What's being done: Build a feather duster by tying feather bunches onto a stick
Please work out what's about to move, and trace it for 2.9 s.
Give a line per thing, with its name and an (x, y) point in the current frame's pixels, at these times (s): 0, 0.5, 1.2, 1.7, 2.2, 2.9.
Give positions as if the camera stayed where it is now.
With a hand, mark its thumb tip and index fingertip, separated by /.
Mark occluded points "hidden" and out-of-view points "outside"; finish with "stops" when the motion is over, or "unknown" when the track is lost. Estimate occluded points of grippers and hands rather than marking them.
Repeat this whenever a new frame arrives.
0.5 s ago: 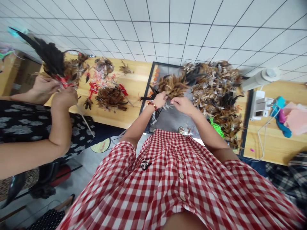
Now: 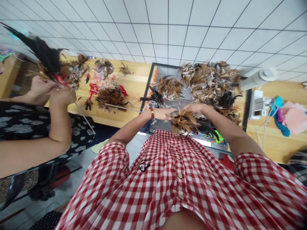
brown and black feather duster on a stick: (185, 121) (181, 129) (160, 77) (152, 81) (155, 79) (164, 77)
thin binding string: hidden hidden (181, 110) (168, 105) hidden hidden
left hand: (171, 120)/(175, 116) (169, 115)/(171, 110) (161, 91)/(159, 94) (153, 92)/(154, 98) (156, 90)/(157, 96) (162, 89)/(161, 95)
right hand: (183, 115)/(184, 115) (196, 136)/(200, 135) (194, 120)/(195, 122) (175, 104)/(176, 106) unknown

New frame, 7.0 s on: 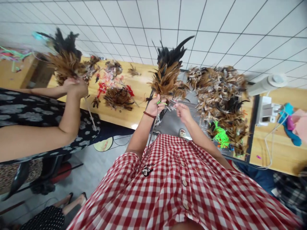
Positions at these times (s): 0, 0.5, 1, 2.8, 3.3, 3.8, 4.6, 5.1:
brown and black feather duster on a stick: (166, 77) (157, 86) (161, 82) (182, 106) (187, 125) (197, 110) (165, 80) (158, 83)
thin binding string: (171, 107) hidden hidden hidden hidden hidden (186, 115) hidden
left hand: (165, 95)/(160, 100) (158, 101)/(156, 104) (162, 97)/(161, 101) (174, 111)/(173, 108) (171, 123)/(171, 121) (173, 113)/(168, 110) (159, 93)/(160, 94) (158, 98)/(156, 100)
right hand: (173, 102)/(173, 106) (170, 113)/(171, 115) (186, 96)/(186, 97) (179, 100)/(179, 101) unknown

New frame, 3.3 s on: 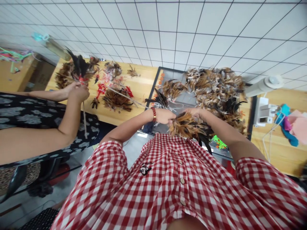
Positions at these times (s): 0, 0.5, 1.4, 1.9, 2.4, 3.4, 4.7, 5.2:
brown and black feather duster on a stick: (186, 126) (196, 111) (164, 82) (157, 85) (164, 82) (167, 81) (186, 117) (181, 109)
small brown and black feather bunch: hidden hidden hidden (176, 92) (174, 95) (170, 95) hidden hidden
left hand: (170, 124)/(170, 122) (172, 115)/(167, 111) (158, 95)/(159, 95) (158, 99)/(156, 101) (162, 97)/(161, 98) (166, 97)/(162, 100) (169, 112)/(174, 112) (162, 107)/(159, 101)

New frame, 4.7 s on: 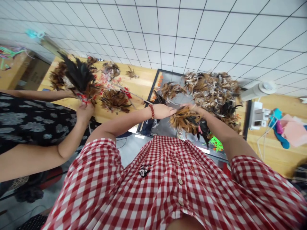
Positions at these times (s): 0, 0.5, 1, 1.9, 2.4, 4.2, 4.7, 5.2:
brown and black feather duster on a stick: (185, 119) (180, 112) (187, 82) (153, 82) (155, 82) (179, 120) (189, 120) (203, 85)
left hand: (168, 114)/(173, 114) (161, 110)/(158, 104) (175, 100)/(168, 101) (155, 96)/(152, 99) (157, 94)/(154, 98) (163, 116)/(166, 117) (168, 115)/(168, 109) (178, 98)/(172, 95)

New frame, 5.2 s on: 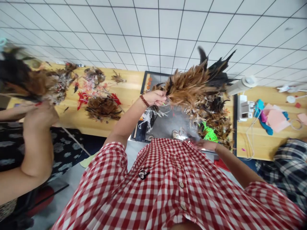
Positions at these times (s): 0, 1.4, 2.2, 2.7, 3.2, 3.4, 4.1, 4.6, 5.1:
brown and black feather duster on a stick: (191, 86) (148, 83) (161, 82) (170, 98) (182, 116) (181, 127) (169, 80) (155, 84) (134, 81)
left hand: (168, 101)/(162, 98) (149, 99)/(146, 104) (159, 97)/(157, 103) unknown

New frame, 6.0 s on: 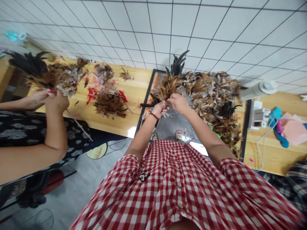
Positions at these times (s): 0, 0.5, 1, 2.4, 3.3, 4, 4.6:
brown and black feather duster on a stick: (169, 83) (170, 85) (177, 104) (176, 86) (149, 84) (142, 85) (150, 85)
small brown feather bunch: hidden hidden hidden hidden hidden (166, 94) (176, 98)
left hand: (168, 101)/(167, 104) (169, 101)/(165, 106) (170, 112)/(168, 110) (165, 107)/(156, 110) (151, 100)/(151, 105) (146, 101)/(147, 106) (152, 101)/(152, 105)
right hand: (170, 101)/(166, 102) (168, 103)/(168, 102) (178, 103)/(177, 105) (183, 137)/(181, 127) (171, 113)/(170, 114) (168, 100)/(168, 100) (179, 103)/(182, 104)

